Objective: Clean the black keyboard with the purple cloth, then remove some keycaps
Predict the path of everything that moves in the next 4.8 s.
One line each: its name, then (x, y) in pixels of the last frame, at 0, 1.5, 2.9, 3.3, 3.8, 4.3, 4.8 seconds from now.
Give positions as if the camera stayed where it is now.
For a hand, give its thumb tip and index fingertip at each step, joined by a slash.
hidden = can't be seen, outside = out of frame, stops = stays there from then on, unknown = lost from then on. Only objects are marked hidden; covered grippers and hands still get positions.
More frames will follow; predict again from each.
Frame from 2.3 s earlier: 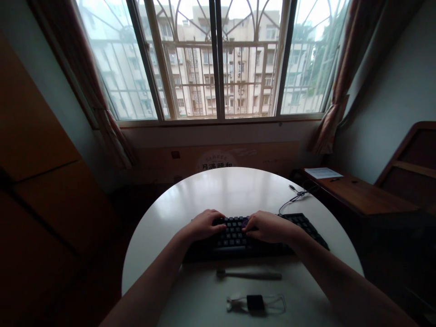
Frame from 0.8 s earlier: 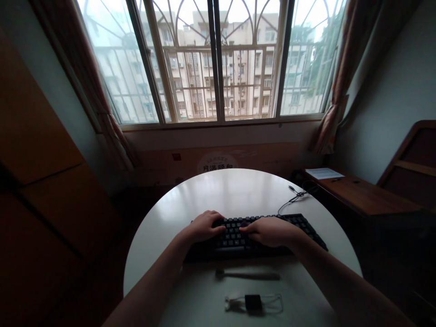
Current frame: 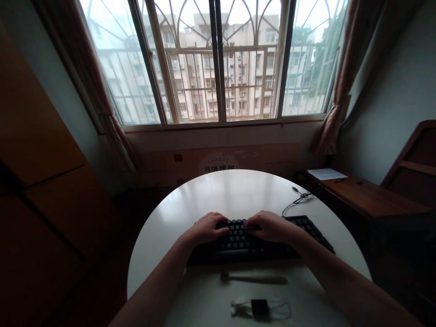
right hand: (250, 232)/(246, 233) (251, 233)/(245, 234) (258, 224)/(251, 228) (250, 233)/(239, 222) (248, 232)/(236, 212) stops

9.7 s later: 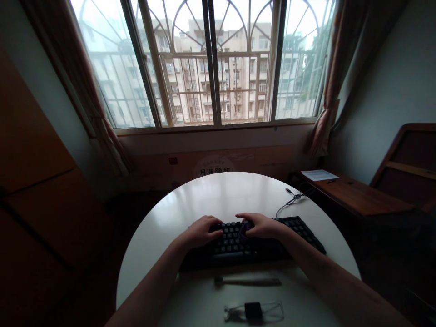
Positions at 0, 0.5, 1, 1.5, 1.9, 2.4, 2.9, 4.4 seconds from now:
right hand: (248, 235)/(236, 216) (249, 236)/(236, 218) (249, 235)/(235, 218) (249, 234)/(235, 217) (251, 236)/(235, 218) (252, 235)/(235, 218) (249, 233)/(236, 218) (257, 234)/(243, 214)

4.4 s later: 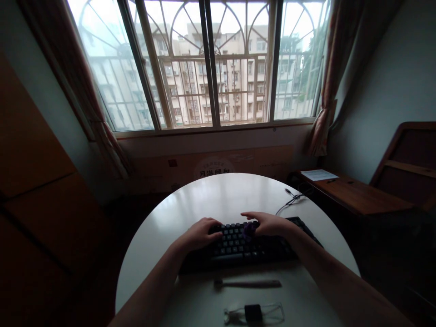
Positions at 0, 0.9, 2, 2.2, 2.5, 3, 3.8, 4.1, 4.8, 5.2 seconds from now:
purple cloth: (250, 229) (256, 224) (252, 226) (253, 227) (254, 227) (259, 230) (265, 222) (258, 226) stops
right hand: (257, 235)/(242, 215) (257, 231)/(252, 231) (251, 235)/(250, 230) (252, 236)/(251, 231) (254, 237)/(250, 231) (260, 238)/(253, 239) (267, 230)/(262, 231) (260, 235)/(254, 231) (260, 235)/(242, 212) (260, 235)/(242, 212)

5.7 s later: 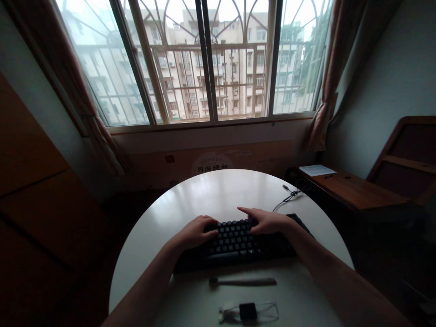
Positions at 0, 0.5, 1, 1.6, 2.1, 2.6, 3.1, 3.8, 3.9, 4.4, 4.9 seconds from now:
purple cloth: (252, 222) (260, 220) (257, 221) (260, 220) (255, 220) (256, 219) (283, 221) (270, 219) (270, 221) (272, 229) (270, 227)
right hand: (253, 232)/(239, 208) (265, 231)/(248, 211) (261, 233)/(247, 208) (265, 233)/(250, 209) (258, 233)/(248, 208) (256, 232)/(245, 214) (305, 194)/(302, 192) (267, 224)/(265, 224) (269, 225)/(265, 226) (271, 232)/(267, 232) (271, 231)/(267, 232)

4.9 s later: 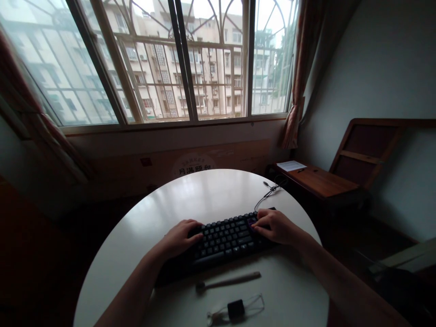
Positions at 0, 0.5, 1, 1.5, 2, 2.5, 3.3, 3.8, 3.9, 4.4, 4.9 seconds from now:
purple cloth: (255, 224) (254, 223) (258, 218) (259, 220) (260, 221) (260, 221) (264, 220) (266, 220) (266, 221) (265, 220) (278, 209)
right hand: (256, 228)/(252, 230) (255, 228)/(252, 229) (260, 220)/(258, 225) (260, 225)/(255, 225) (261, 225)/(257, 227) (263, 220)/(260, 222) (264, 224)/(262, 225) (265, 222)/(262, 224) (265, 223)/(263, 226) (264, 223)/(261, 225) (273, 206)/(271, 204)

